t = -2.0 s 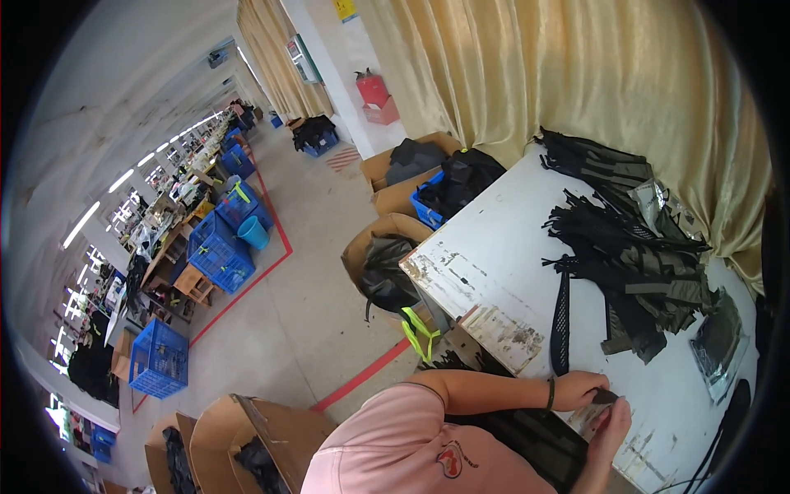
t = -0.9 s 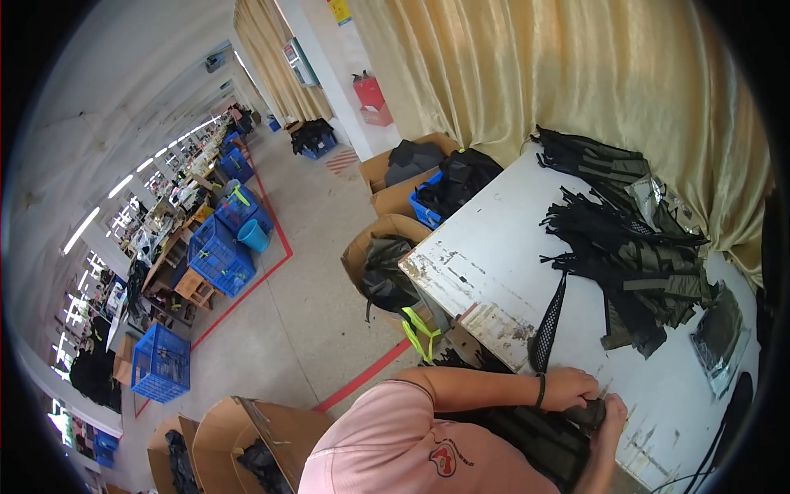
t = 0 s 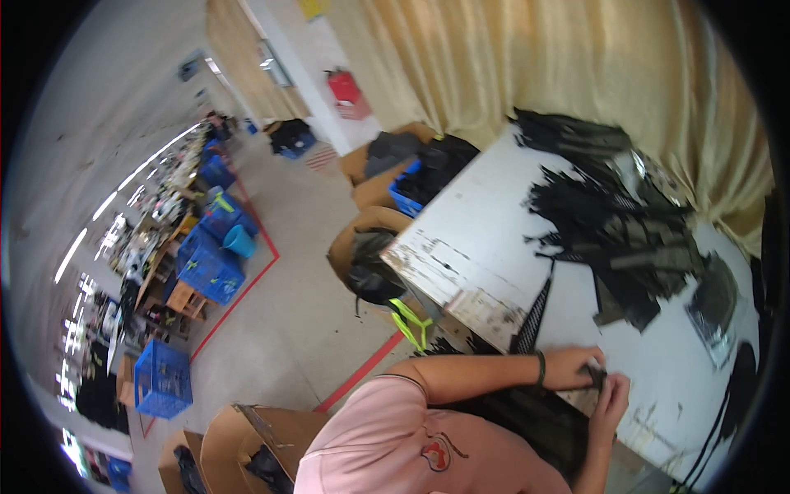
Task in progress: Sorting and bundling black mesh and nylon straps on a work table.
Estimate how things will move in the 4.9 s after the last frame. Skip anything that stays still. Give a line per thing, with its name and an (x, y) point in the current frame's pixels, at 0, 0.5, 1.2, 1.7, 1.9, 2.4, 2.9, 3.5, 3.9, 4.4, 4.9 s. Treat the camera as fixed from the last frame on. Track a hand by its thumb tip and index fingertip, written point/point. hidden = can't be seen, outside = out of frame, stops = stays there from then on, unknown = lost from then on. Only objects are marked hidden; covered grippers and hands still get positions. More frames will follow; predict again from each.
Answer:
pile of black mesh and olive straps: (617, 237) (617, 237) (609, 236) (604, 245) (611, 255) (601, 254) (596, 244) stops
olive nylon and black mesh strap: (543, 385) (576, 372) (536, 395) hidden hidden hidden hidden hidden hidden hidden hidden
olive nylon and black mesh strap: hidden hidden hidden hidden hidden (668, 218) (707, 243) (522, 336) (515, 380) (520, 396) (527, 404)
olive nylon and black mesh strap: hidden hidden hidden (575, 311) (593, 314) (580, 316) stops
left hand: (590, 382)/(600, 367) (541, 381)/(544, 370) (566, 317)/(573, 302) (610, 273)/(612, 232) (597, 298)/(610, 262) (588, 321)/(610, 290) (573, 333)/(584, 328) (568, 317)/(579, 304) (548, 364)/(550, 361) (557, 381)/(552, 375) (556, 396)/(556, 387)
right hand: (609, 381)/(609, 380) (624, 394)/(628, 397) (635, 233)/(656, 207) (571, 314)/(593, 288) (586, 320)/(588, 298) (676, 235)/(686, 224) (759, 221)/(750, 202) (542, 346)/(549, 326) (558, 369)/(565, 351) (566, 380)/(566, 373) (584, 372)/(584, 386)

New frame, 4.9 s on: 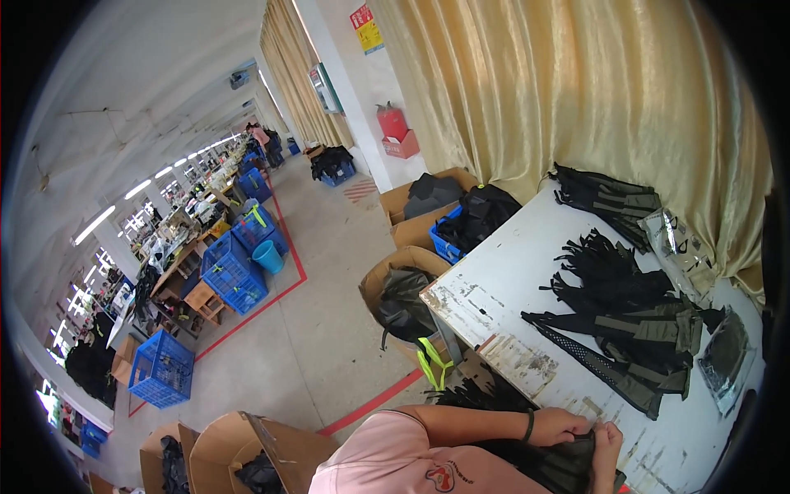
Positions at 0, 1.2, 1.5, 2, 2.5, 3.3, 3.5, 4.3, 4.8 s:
olive nylon and black mesh strap: hidden hidden hidden (650, 368) (650, 368) (595, 420) (590, 418) (572, 412) (569, 407)
left hand: (573, 443)/(574, 435) (592, 425)/(596, 419) (594, 427)/(586, 423) (540, 461)/(549, 447) (560, 464)/(569, 449) (597, 420)/(607, 408) (587, 419)/(592, 409) (601, 424)/(596, 415) (584, 416)/(589, 411)
right hand: (602, 424)/(599, 437) (600, 435)/(603, 430) (620, 435)/(626, 424) (615, 482)/(618, 481) (682, 394)/(691, 376) (615, 435)/(622, 426) (633, 433)/(639, 422) (620, 411)/(624, 410) (606, 410)/(600, 411)

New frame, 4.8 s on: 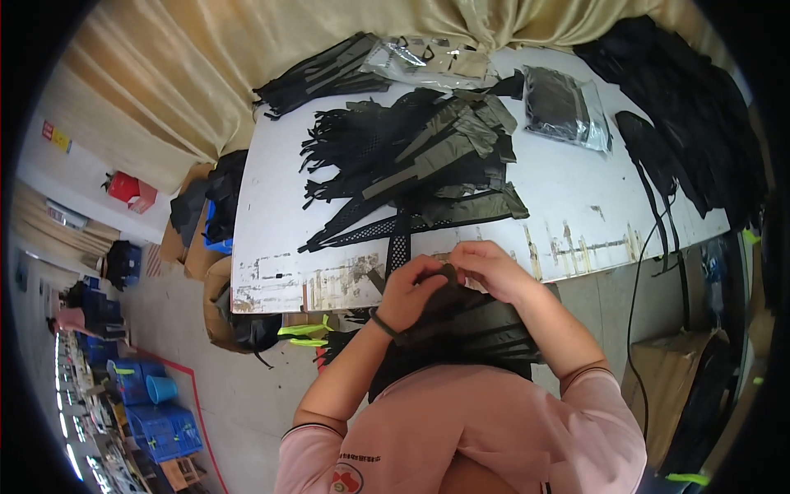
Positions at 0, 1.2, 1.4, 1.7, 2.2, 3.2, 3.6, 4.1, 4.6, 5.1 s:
olive nylon and black mesh strap: (417, 294) (481, 286) (456, 318) (447, 316) hidden hidden hidden hidden hidden hidden
olive nylon and black mesh strap: (420, 222) (420, 222) (420, 222) (420, 222) (409, 261) (409, 285) (403, 293) (425, 297) (463, 300) (455, 319)
left hand: (443, 284)/(443, 276) (412, 324)/(407, 309) (401, 354)/(391, 342) (424, 341)/(412, 327) (466, 279)/(462, 258) (485, 286)/(477, 279) (470, 267)/(472, 259) (461, 271)/(453, 267) (436, 326)/(435, 305) (446, 355)/(439, 340)
right hand: (458, 261)/(454, 266) (587, 251)/(587, 253) (571, 290)/(579, 285) (506, 207)/(521, 191) (519, 243)/(522, 244) (492, 257)/(498, 268) (492, 288)/(484, 279) (492, 251)/(494, 240) (565, 253)/(564, 253) (509, 229)/(495, 205)

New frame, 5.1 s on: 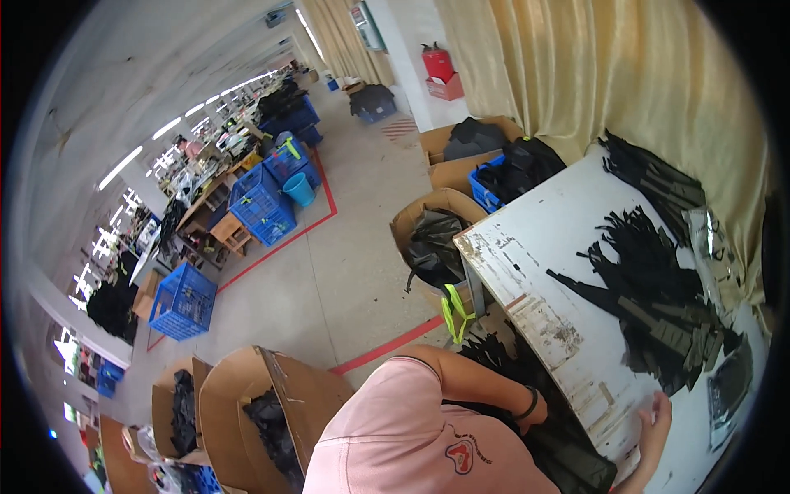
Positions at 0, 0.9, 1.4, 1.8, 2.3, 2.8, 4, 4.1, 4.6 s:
olive nylon and black mesh strap: hidden (632, 388) (612, 405) (609, 413) (613, 406) (620, 383) (586, 422) stops
olive nylon and black mesh strap: hidden hidden hidden hidden hidden hidden (615, 320) (629, 320) (631, 337)
left hand: (521, 436)/(529, 423) (639, 387)/(636, 382) (619, 411)/(620, 397) (612, 424)/(613, 412) (626, 404)/(634, 401) (630, 401)/(629, 394) (612, 357)/(619, 346) (623, 356)/(627, 349) (625, 335)/(637, 333)
right hand: (645, 421)/(659, 398) (646, 399)/(662, 383) (633, 407)/(634, 399) (644, 404)/(639, 418) (622, 435)/(623, 414) (664, 415)/(668, 413) (616, 427)/(633, 408) (630, 405)/(656, 378) (658, 384)/(661, 367)

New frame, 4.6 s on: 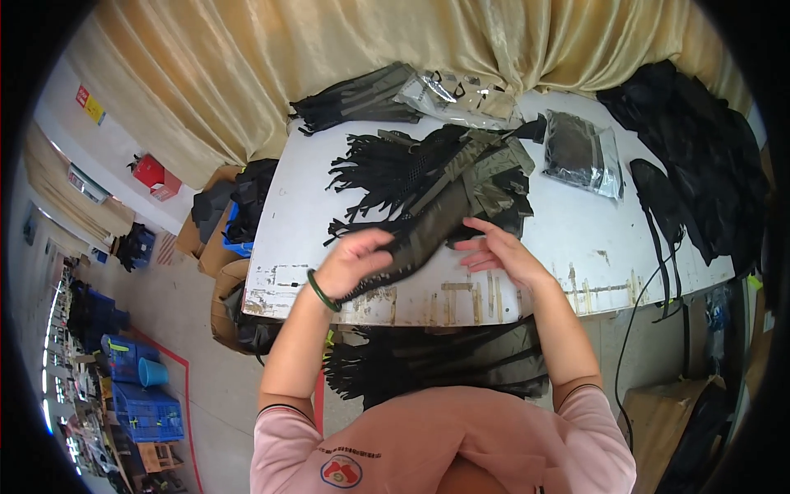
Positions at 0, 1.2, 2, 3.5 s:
olive nylon and black mesh strap: (417, 241) (472, 330) (458, 346) (451, 350)
left hand: (390, 260)/(400, 246) (488, 306)/(478, 303) (465, 323)/(462, 318) (505, 376)/(505, 355)
right hand: (481, 242)/(472, 227) (493, 292)/(487, 285) (493, 310)/(492, 318) (505, 223)/(519, 219)

